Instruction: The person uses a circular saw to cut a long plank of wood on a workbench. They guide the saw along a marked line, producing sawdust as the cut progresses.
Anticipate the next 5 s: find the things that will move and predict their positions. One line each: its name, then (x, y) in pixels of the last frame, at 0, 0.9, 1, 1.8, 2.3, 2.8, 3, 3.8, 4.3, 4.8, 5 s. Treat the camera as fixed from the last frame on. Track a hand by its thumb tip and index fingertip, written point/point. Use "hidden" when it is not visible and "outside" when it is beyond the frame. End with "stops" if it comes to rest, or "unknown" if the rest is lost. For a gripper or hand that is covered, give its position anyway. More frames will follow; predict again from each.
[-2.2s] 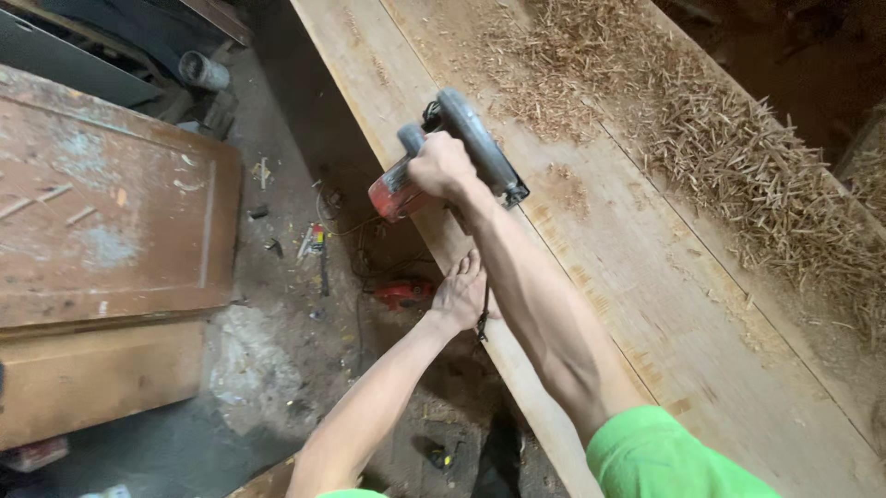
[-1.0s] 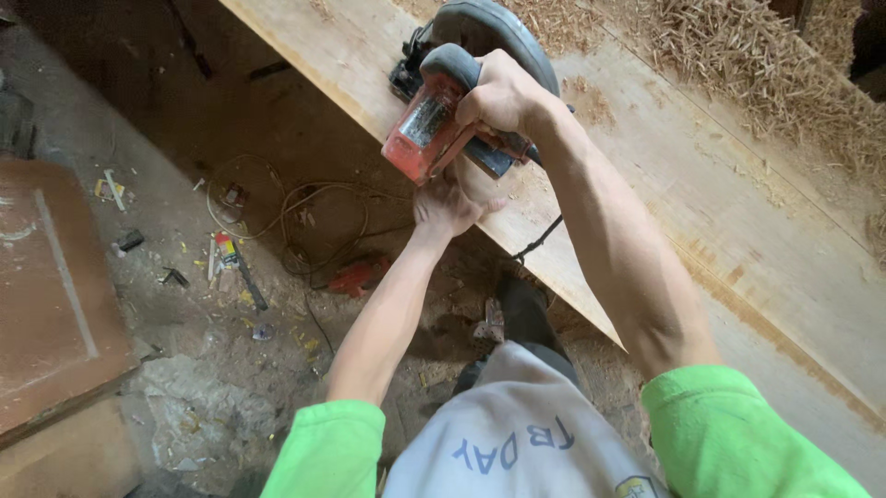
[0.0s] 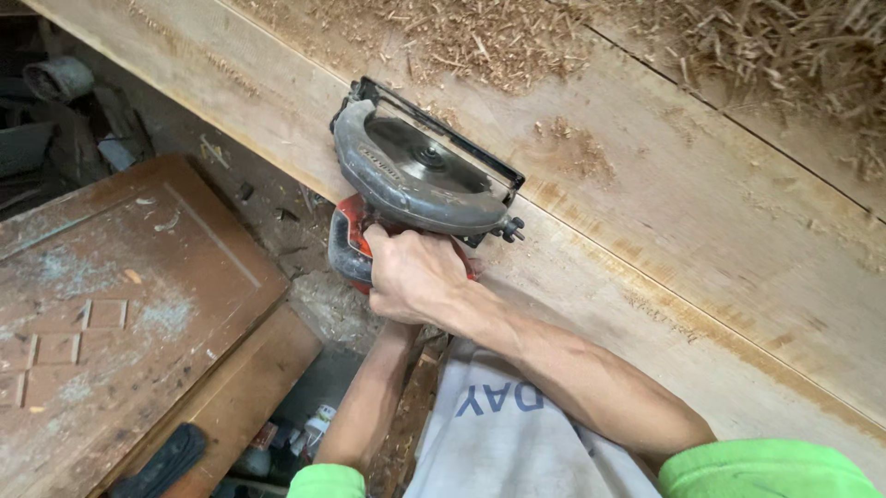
red and grey circular saw: (415, 194) (425, 189) (426, 188) (424, 184) (412, 176) (407, 182) (407, 178) (393, 172) (379, 161) stops
left hand: (403, 265)/(421, 261) (439, 274)/(445, 267) (440, 271)/(447, 266) (473, 273)/(467, 253) (466, 266)/(472, 252) (430, 251)/(430, 248) (433, 260)/(429, 247) (442, 256)/(426, 242) (462, 257)/(453, 234) (484, 262)/(472, 233) (450, 242)/(440, 220)
right hand: (385, 282)/(379, 247) (398, 281)/(389, 248) (398, 280)/(389, 248) (394, 275)/(387, 243) (386, 265)/(381, 236) (384, 268)/(374, 238) (383, 267)/(374, 235) (368, 258)/(361, 230) (355, 248)/(352, 219) (332, 239)/(340, 209) (337, 239)/(341, 210)

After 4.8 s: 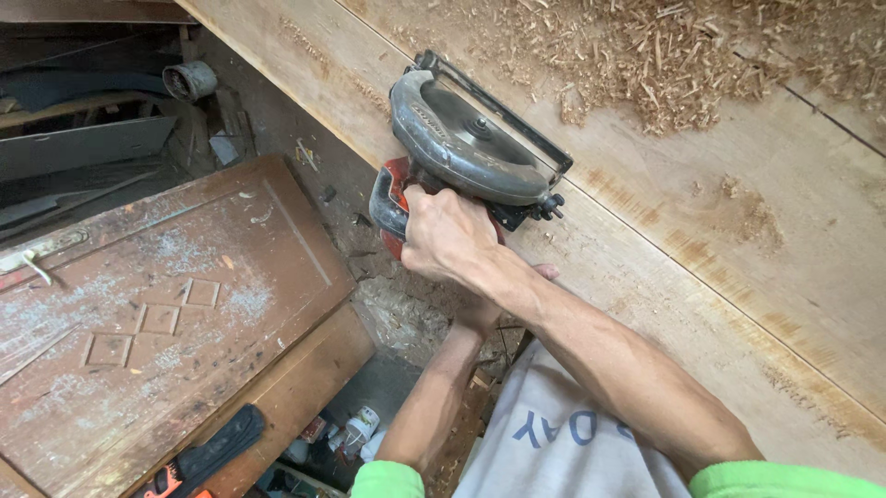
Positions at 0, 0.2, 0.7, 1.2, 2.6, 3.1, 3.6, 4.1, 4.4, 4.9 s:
red and grey circular saw: (461, 162) (460, 163) (453, 154) (457, 150) (454, 138) (453, 142) (452, 132) (447, 129) (439, 126) (436, 120)
left hand: (548, 280)/(538, 248) (516, 255)/(507, 231) (540, 266)/(531, 235) (552, 272)/(536, 232) (532, 245)/(504, 212) (524, 257)/(507, 209) (538, 251)/(516, 206) (536, 247)/(509, 206) (539, 250)/(511, 194) (553, 261)/(515, 197)
right hand: (407, 239)/(417, 210) (412, 240)/(418, 211) (416, 228)/(415, 205) (396, 229)/(411, 202) (415, 212)/(416, 191) (401, 221)/(407, 194) (389, 212)/(405, 184) (383, 205)/(402, 181) (383, 204)/(392, 175) (388, 191)/(396, 170)

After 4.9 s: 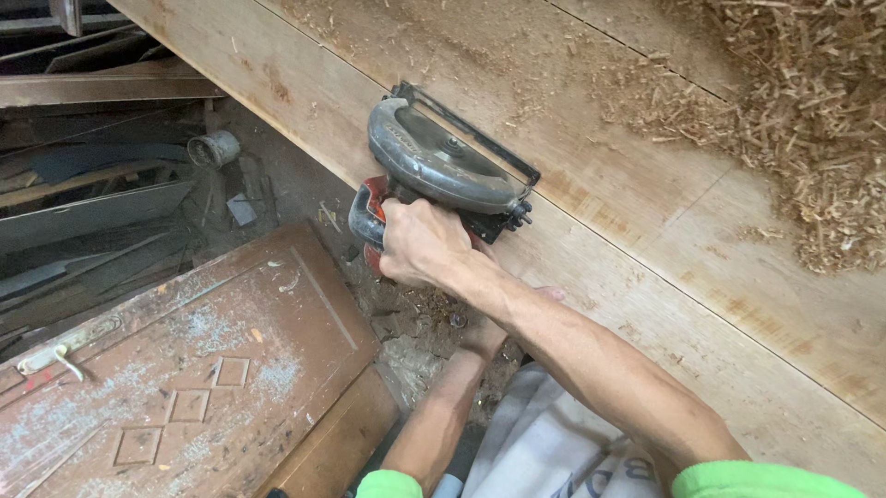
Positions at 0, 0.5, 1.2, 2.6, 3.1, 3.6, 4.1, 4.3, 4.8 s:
red and grey circular saw: (436, 180) (444, 176) (441, 197) (430, 183) (422, 169) (420, 164) (415, 157) (408, 152) (409, 161)
left hand: (555, 308)/(516, 244) (572, 285)/(515, 236) (424, 236)/(440, 218) unknown
right hand: (392, 248)/(400, 226) (430, 238)/(416, 215) (396, 271)/(398, 243) (389, 255)/(392, 232) (383, 233)/(385, 217) (379, 227)/(381, 214) (374, 220)/(374, 210) (364, 216)/(366, 206) (364, 217)/(370, 200)

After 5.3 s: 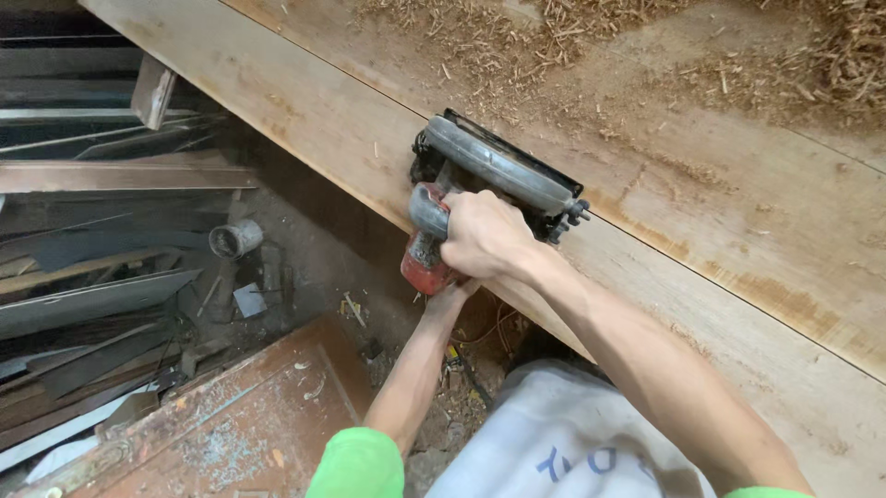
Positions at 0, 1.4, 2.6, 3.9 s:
red and grey circular saw: (482, 191) (463, 210) (451, 203) (431, 174)
left hand: (452, 241)/(458, 225) (412, 307)/(405, 275) (420, 293)/(440, 278) (496, 297)/(500, 284)
right hand: (460, 246)/(446, 226) (423, 283)/(424, 254) (410, 272)/(415, 248) (378, 234)/(392, 215)

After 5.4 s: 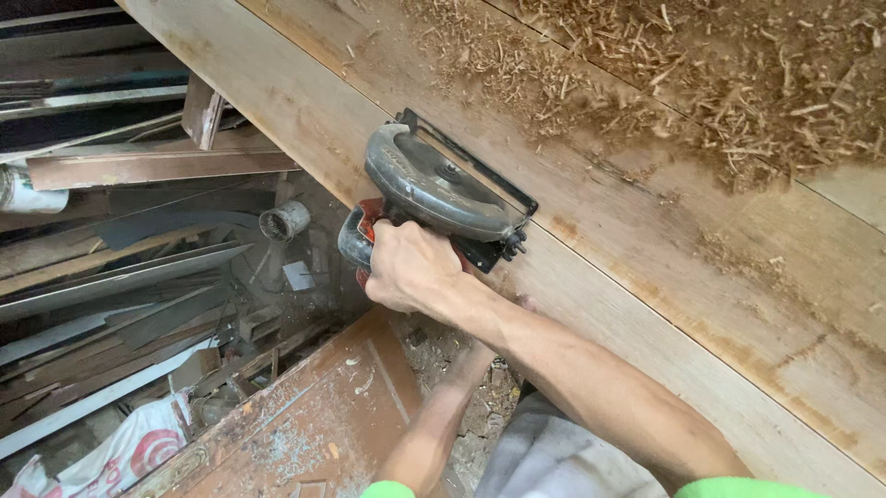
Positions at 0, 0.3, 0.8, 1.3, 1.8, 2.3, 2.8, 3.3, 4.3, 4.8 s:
red and grey circular saw: (429, 202) (424, 195) (420, 194) (419, 194) (410, 193) (402, 187) (395, 179) (389, 168) (382, 168) (378, 166)
left hand: (524, 299)/(522, 276) (532, 308)/(529, 283) (452, 281)/(460, 263) (503, 292)/(504, 272) (515, 298)/(517, 277) (529, 311)/(539, 292) unknown
right hand: (367, 274)/(388, 248) (362, 263)/(383, 242) (357, 264)/(378, 243) (361, 267)/(379, 247) (349, 266)/(370, 239) (346, 257)/(365, 235) (345, 246)/(358, 222) (343, 234)/(350, 215) (333, 230)/(342, 212) (329, 228)/(338, 210)

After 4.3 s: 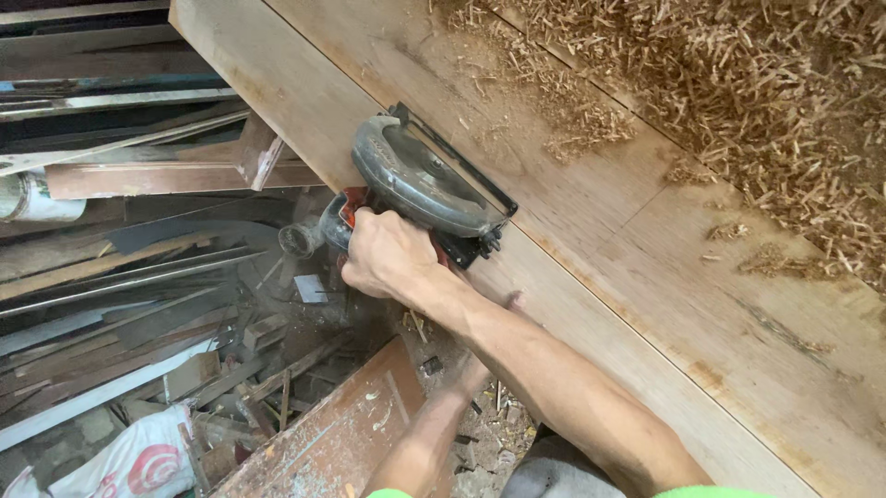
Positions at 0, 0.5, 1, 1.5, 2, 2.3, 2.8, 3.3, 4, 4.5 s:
red and grey circular saw: (413, 196) (408, 193) (397, 181) (384, 171) (389, 146) (415, 155) (412, 159) (406, 147) (382, 127) (390, 131)
right hand: (358, 256)/(368, 238) (354, 254)/(363, 234) (347, 240)/(352, 223) (357, 201)/(353, 179) (360, 188)/(363, 178) (360, 214)/(371, 195) (366, 226)/(372, 200) (358, 215)/(367, 194) (334, 187)/(341, 170) (340, 189)/(348, 174)

